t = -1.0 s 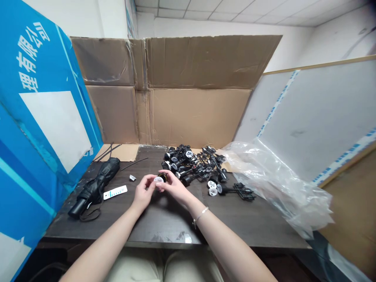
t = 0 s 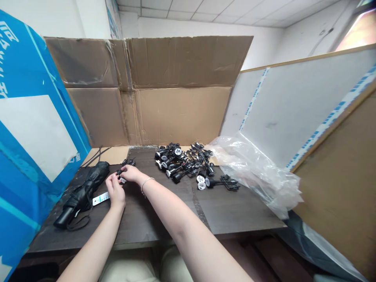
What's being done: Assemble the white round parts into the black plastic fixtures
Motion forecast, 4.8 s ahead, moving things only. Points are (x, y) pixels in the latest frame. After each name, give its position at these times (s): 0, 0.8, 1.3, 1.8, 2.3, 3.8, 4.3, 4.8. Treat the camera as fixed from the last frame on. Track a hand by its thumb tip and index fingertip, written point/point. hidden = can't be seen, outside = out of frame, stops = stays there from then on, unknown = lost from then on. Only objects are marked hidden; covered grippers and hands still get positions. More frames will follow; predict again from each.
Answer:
white round part: (201, 186) (202, 186) (202, 176) (161, 189) (122, 171) (125, 174) (125, 174) hidden
black plastic fixture: hidden hidden hidden hidden hidden (202, 156) (152, 171) (128, 174)
left hand: (113, 175)/(116, 175) (124, 174)/(125, 174) (124, 175)/(126, 174) (156, 194)/(154, 178) (123, 172)/(122, 170) (145, 182)/(147, 182) (148, 175)/(156, 180) (129, 177)/(128, 176)
right hand: (120, 177)/(119, 170) (207, 187)/(204, 179) (202, 176)/(202, 179) (161, 190)/(164, 190) (185, 179)/(184, 178) (209, 151)/(203, 149) (146, 202)/(138, 195) (177, 190)/(172, 184)

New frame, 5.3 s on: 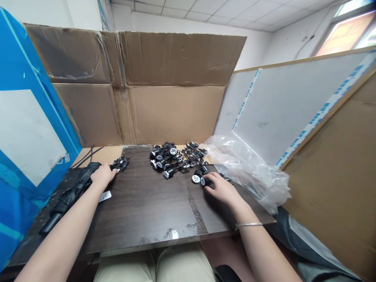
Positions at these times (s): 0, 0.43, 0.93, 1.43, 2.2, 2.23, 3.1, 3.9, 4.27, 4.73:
black plastic fixture: (116, 168) (112, 176) stops
black fixture with white insert: (207, 182) (207, 181) (174, 166) (200, 148) (200, 149) (200, 150) hidden hidden hidden hidden
white round part: (196, 179) (196, 179) (196, 179) (196, 179) (196, 179) (196, 179) (197, 176) (218, 152) (218, 146) (201, 157)
black plastic fixture: (198, 172) (198, 172) (198, 172) (198, 172) (198, 172) (198, 172) (198, 172) (212, 153) (213, 150) (196, 146)
left hand: (118, 169)/(109, 168) (132, 176)/(131, 175) (149, 182)/(149, 184) (146, 181)/(146, 183) (146, 183)/(146, 185) stops
right hand: (209, 186)/(203, 179) (207, 184)/(205, 177) (177, 174)/(175, 162) (198, 155)/(195, 149) (202, 156)/(196, 148) (202, 156)/(196, 148) (195, 180)/(194, 174) (219, 150)/(219, 150) (222, 145)/(217, 144) (205, 142)/(197, 140)

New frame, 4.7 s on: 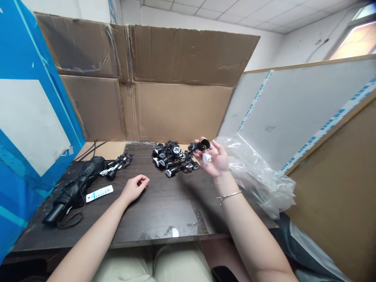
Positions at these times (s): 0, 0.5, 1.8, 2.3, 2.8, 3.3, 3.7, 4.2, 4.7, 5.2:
white round part: (207, 157) (177, 151) hidden hidden hidden (101, 156) (107, 154) hidden hidden hidden
black plastic fixture: (201, 146) (176, 159) (127, 161) (113, 163) (115, 164) hidden hidden hidden hidden hidden
black fixture with white insert: (176, 150) (176, 150) (176, 150) (176, 150) (176, 150) (176, 150) (176, 150) (176, 150) (201, 141) (180, 151)
left hand: (148, 181)/(148, 183) (162, 279)/(167, 276) unknown
right hand: (210, 142)/(203, 140) (181, 156)/(179, 152) (126, 166)/(119, 162) (105, 178)/(105, 161) (120, 184)/(121, 164) (156, 183)/(153, 168) (179, 155)/(176, 152) (176, 154)/(173, 147) (195, 141)/(199, 136) (174, 156)/(176, 145)

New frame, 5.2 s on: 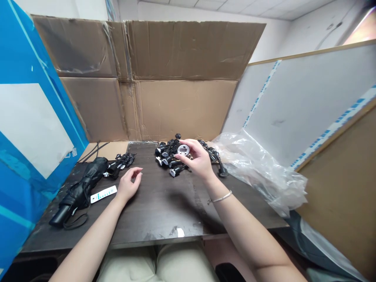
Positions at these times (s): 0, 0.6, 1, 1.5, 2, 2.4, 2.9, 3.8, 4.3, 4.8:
black fixture with white insert: (183, 149) (195, 147) (179, 163) (173, 174) (167, 179) (165, 180) (162, 179) (164, 180) (165, 183) (167, 187)
left hand: (140, 174)/(142, 170) (138, 174)/(139, 171) (140, 177)/(141, 174) (166, 181)/(164, 169) (165, 184)/(160, 172) (162, 184)/(160, 173) (160, 181)/(160, 173) (159, 181)/(164, 170) (159, 182)/(165, 175) (161, 180)/(169, 178)
right hand: (176, 155)/(179, 143) (197, 147)/(197, 144) (183, 167)/(178, 160) (172, 170)/(166, 164) (168, 176)/(161, 171) (172, 178)/(162, 168) (168, 178)/(160, 169) (170, 178)/(163, 170) (170, 180)/(162, 176) (172, 182)/(161, 178)

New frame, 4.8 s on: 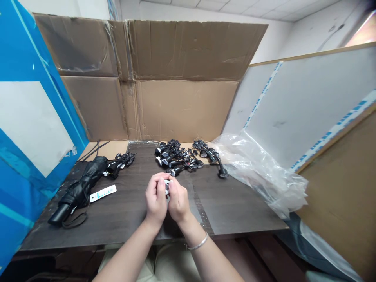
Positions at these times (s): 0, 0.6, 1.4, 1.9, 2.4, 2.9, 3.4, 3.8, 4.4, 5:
black fixture with white insert: (167, 187) (169, 184) (165, 182) (178, 178) (185, 169) (210, 148) (210, 148) (212, 148) (213, 151) (209, 154)
left hand: (161, 180)/(169, 178) (165, 182)/(171, 178) (155, 183)/(166, 171) (156, 180)/(160, 177) (151, 176)/(153, 174) (156, 181)/(157, 180) (157, 182)/(158, 182) stops
right hand: (172, 182)/(161, 178) (173, 184)/(162, 174) (166, 180)/(161, 173) (176, 181)/(174, 170) (182, 177)/(185, 167) (205, 147)/(211, 145) (206, 150)/(209, 146) (208, 150)/(210, 145) (210, 152)/(213, 151) (168, 160)/(172, 154)

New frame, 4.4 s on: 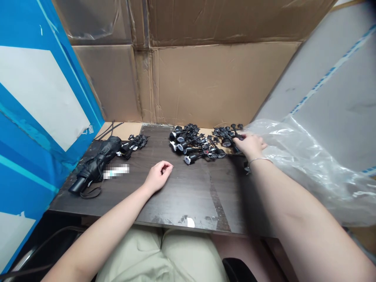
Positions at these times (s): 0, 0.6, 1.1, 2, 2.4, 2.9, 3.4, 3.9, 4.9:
black fixture with white insert: (181, 139) (181, 139) (186, 147) (168, 162) (167, 164) stops
left hand: (171, 167)/(171, 169) (170, 166)/(171, 168) (168, 165)/(169, 167) (164, 164)/(165, 155) (164, 164)/(166, 156) (163, 164)/(166, 157) (163, 165)/(166, 159) (163, 165)/(166, 159) (160, 164)/(166, 157)
right hand: (234, 139)/(238, 138) (182, 144)/(187, 138) (187, 146)/(188, 141) (167, 166)/(169, 154) (170, 161)/(167, 156) (168, 162)/(167, 157) (169, 163)/(167, 160) (168, 165)/(166, 160) (166, 170)/(166, 157)

